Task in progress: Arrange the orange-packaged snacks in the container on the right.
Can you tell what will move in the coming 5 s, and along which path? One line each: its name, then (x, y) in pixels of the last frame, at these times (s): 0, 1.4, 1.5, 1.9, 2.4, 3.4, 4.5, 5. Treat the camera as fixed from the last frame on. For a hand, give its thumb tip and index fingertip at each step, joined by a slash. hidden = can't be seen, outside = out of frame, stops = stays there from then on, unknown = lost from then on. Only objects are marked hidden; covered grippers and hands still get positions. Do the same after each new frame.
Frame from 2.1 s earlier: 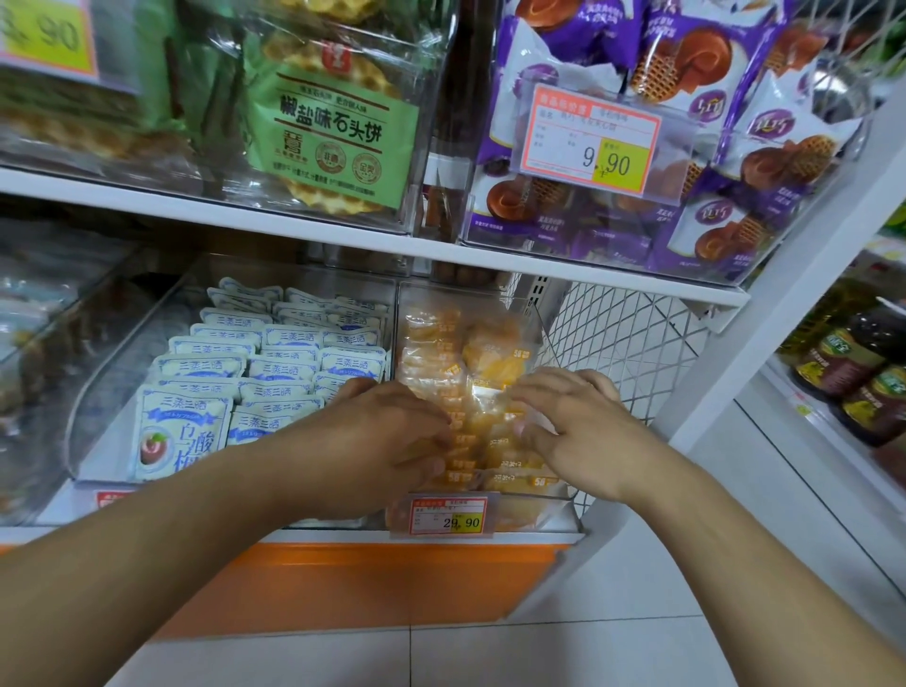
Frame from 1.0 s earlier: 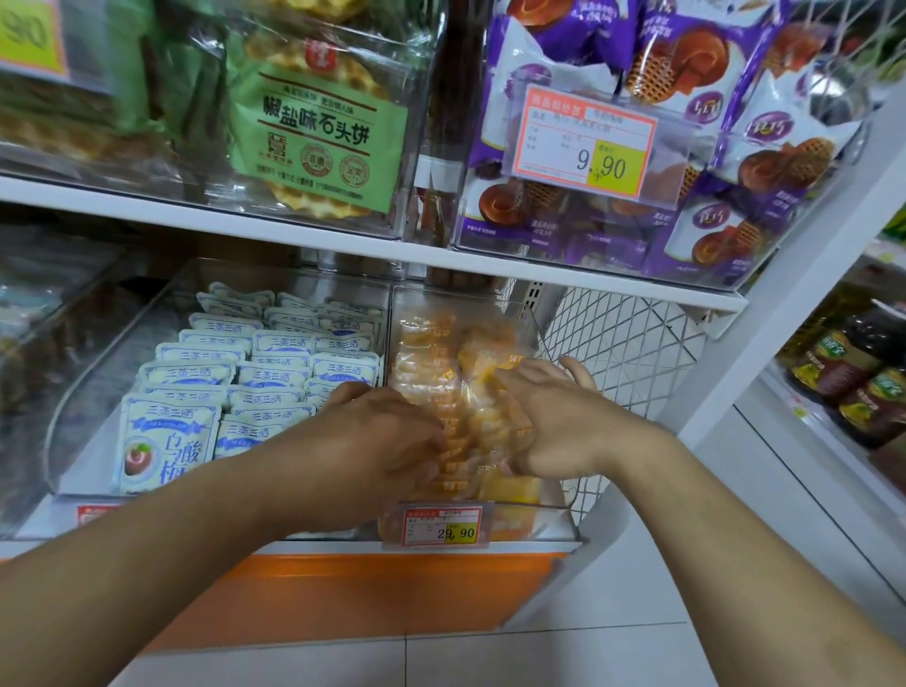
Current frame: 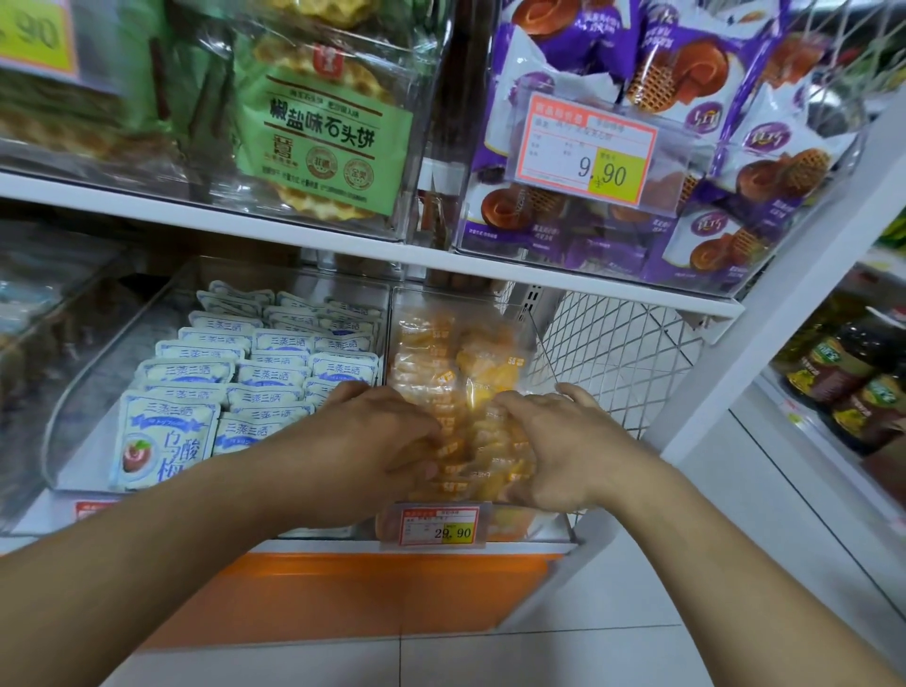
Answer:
orange snack packet: (491, 368) (487, 363) (484, 364) (485, 383) (487, 380) (470, 361) (507, 458) (498, 462)
left hand: (450, 459)/(459, 429) (472, 463)/(470, 405) (466, 461)/(463, 412) (455, 467)/(465, 415) (454, 463)/(440, 382) (441, 401)/(429, 315) (434, 461)/(428, 441) (428, 473)/(443, 399)
right hand: (498, 494)/(492, 397) (495, 380)/(479, 339) (500, 384)/(492, 364) (522, 409)/(501, 416) (523, 408)/(482, 409) (515, 322)/(501, 336) (529, 450)/(515, 454) (518, 456)/(519, 486)

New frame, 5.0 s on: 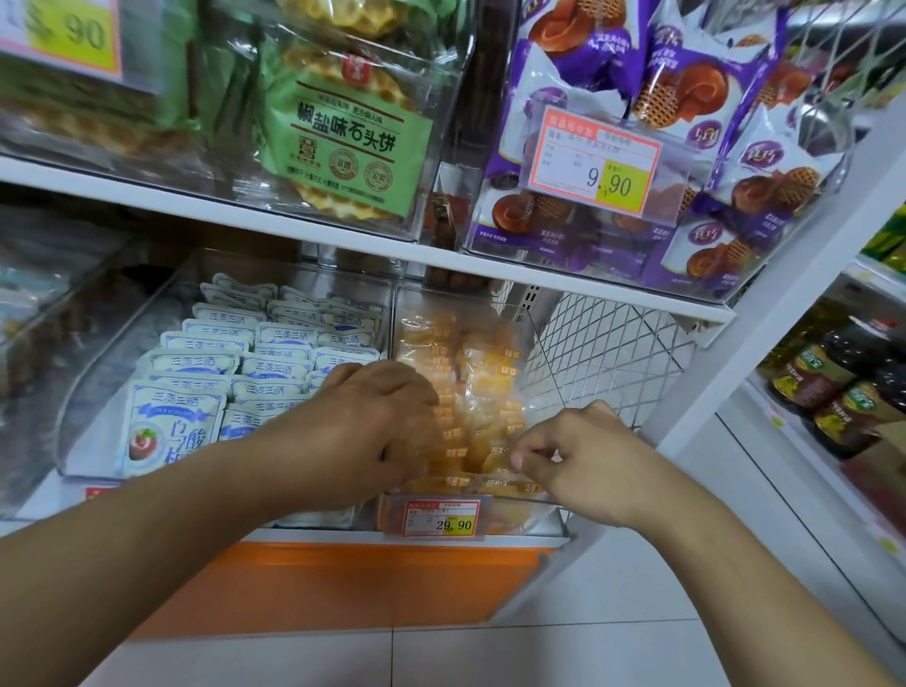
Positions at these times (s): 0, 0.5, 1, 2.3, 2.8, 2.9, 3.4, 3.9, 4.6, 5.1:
orange snack packet: (491, 371) (491, 371) (491, 371) (477, 367) (476, 380) (479, 397) (481, 407) (481, 402) hidden hidden
left hand: (431, 465)/(446, 394) (414, 427)/(400, 338) (421, 412)/(429, 405) (422, 417)/(429, 413) (419, 418)/(426, 412) (420, 418)/(427, 410) (419, 418)/(428, 407) (417, 418)/(427, 404) (416, 419)/(432, 397) (415, 418)/(431, 384)
right hand: (517, 451)/(517, 480) (418, 393)/(422, 355) (459, 440)/(434, 415) (476, 392)/(479, 344) (486, 402)/(493, 410) (486, 396)/(483, 388) (491, 404)/(484, 407) (504, 423)/(503, 434) (480, 382)/(478, 403) (481, 379)/(479, 343)

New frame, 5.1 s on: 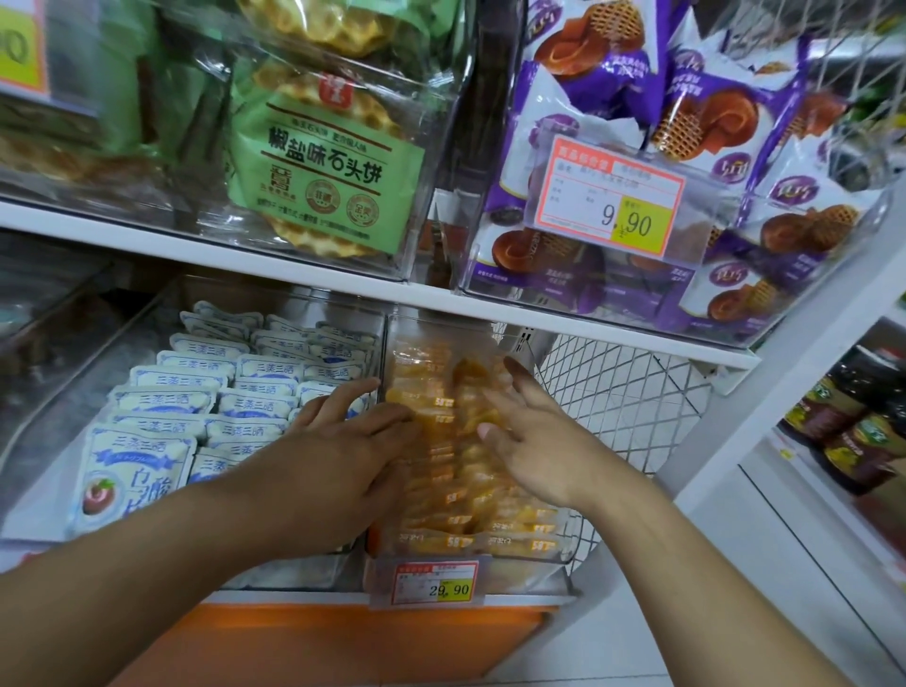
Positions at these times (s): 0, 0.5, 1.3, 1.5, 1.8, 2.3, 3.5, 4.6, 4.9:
left hand: (405, 469)/(424, 427) (397, 448)/(397, 381) (439, 493)/(444, 417) (413, 510)/(442, 445) (404, 522)/(418, 476) (425, 508)/(437, 457) (415, 510)/(433, 469) (414, 510)/(440, 453) (418, 510)/(437, 456)
right hand: (479, 421)/(477, 379) (419, 532)/(414, 419) (480, 529)/(489, 417) (482, 509)/(490, 431) (502, 428)/(503, 378) (500, 420)/(483, 407) (516, 445)/(513, 446) (474, 463)/(465, 461) (522, 448)/(508, 451)

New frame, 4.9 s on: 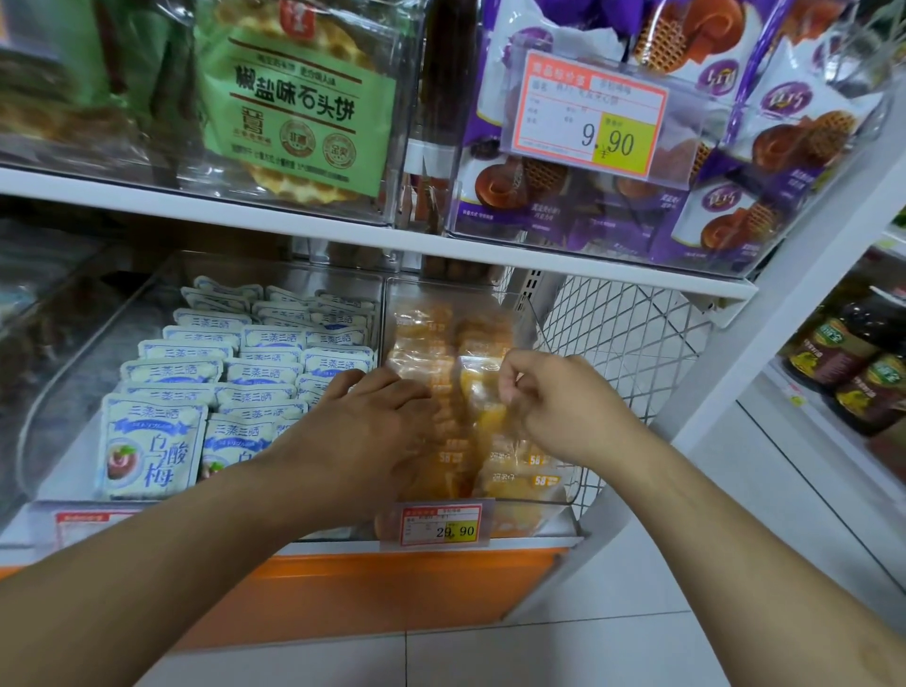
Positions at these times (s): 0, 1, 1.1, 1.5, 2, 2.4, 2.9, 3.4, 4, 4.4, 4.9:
left hand: (424, 460)/(441, 409) (427, 464)/(451, 395) (425, 461)/(450, 389) (389, 426)/(416, 371) (407, 452)/(424, 419) (407, 499)/(415, 422) (421, 467)/(422, 417) (433, 493)/(447, 472) (467, 475)/(441, 419) (434, 489)/(444, 441) (451, 480)/(443, 370)
right hand: (525, 397)/(510, 401) (536, 411)/(514, 407) (520, 458)/(517, 454) (501, 436)/(496, 438) (444, 452)/(426, 450) (436, 462)/(429, 434) (504, 484)/(498, 416) (531, 489)/(517, 460) (488, 467)/(493, 402) (512, 483)/(508, 433) (507, 468)/(513, 363)

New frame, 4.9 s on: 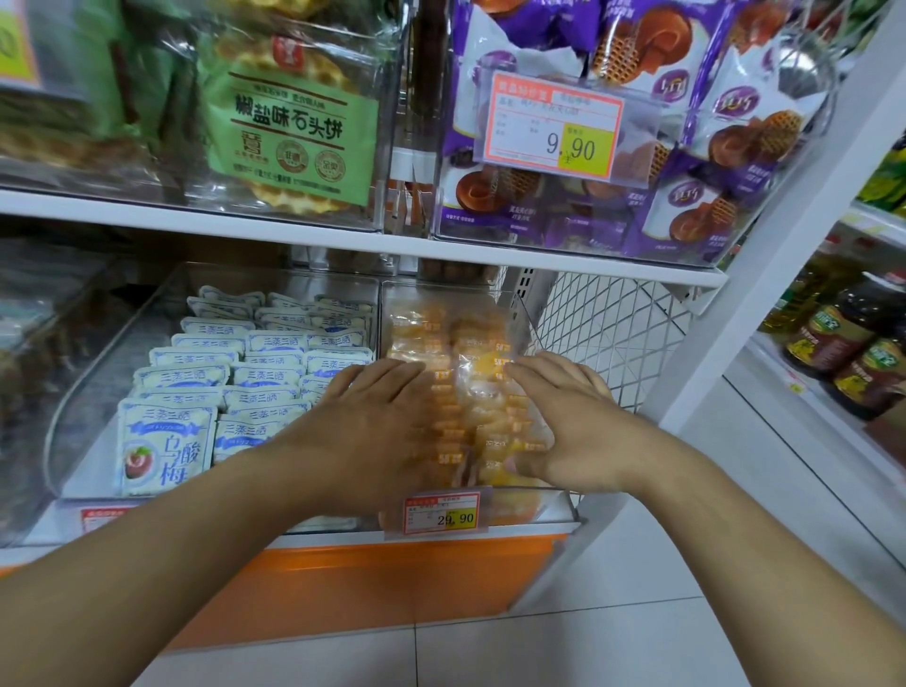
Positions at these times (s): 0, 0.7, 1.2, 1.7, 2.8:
left hand: (447, 468)/(438, 366) (449, 448)/(434, 356) (439, 437)/(421, 351) (434, 434)/(422, 356) (464, 373)/(469, 371)
right hand: (502, 456)/(505, 357) (504, 445)/(504, 363) (498, 400)/(501, 343) (469, 396)/(490, 384) (500, 434)/(501, 408)

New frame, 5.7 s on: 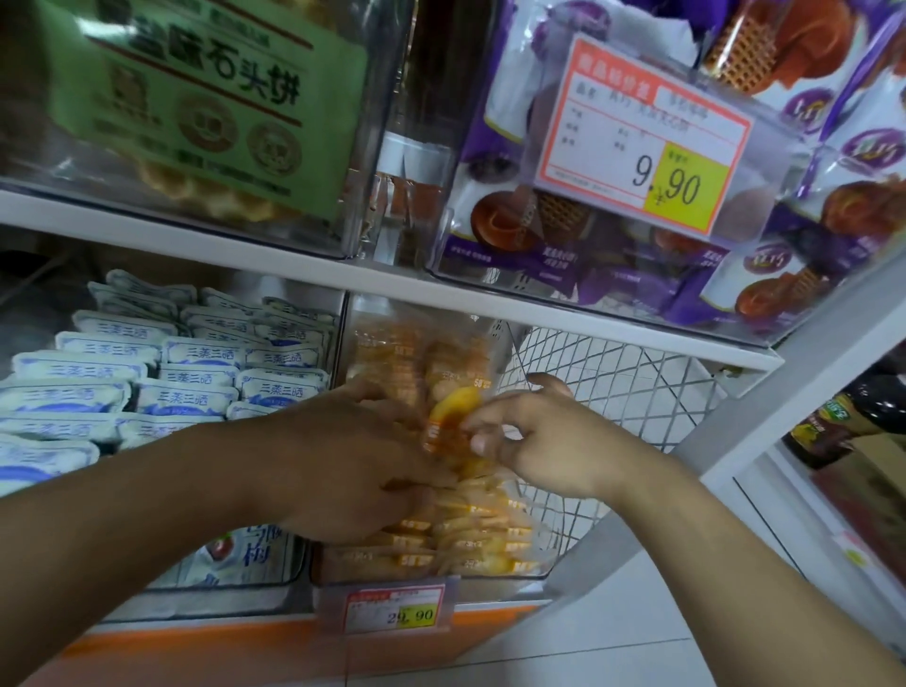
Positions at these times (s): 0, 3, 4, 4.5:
orange snack packet: (459, 375) (467, 423) (469, 410) (468, 401)
left hand: (426, 487)/(432, 468) (483, 396)/(499, 389) (453, 401)/(471, 407) (433, 530)/(423, 470)
right hand: (472, 426)/(466, 442) (500, 528)/(478, 472) (492, 552)/(500, 429) (478, 527)/(481, 424)

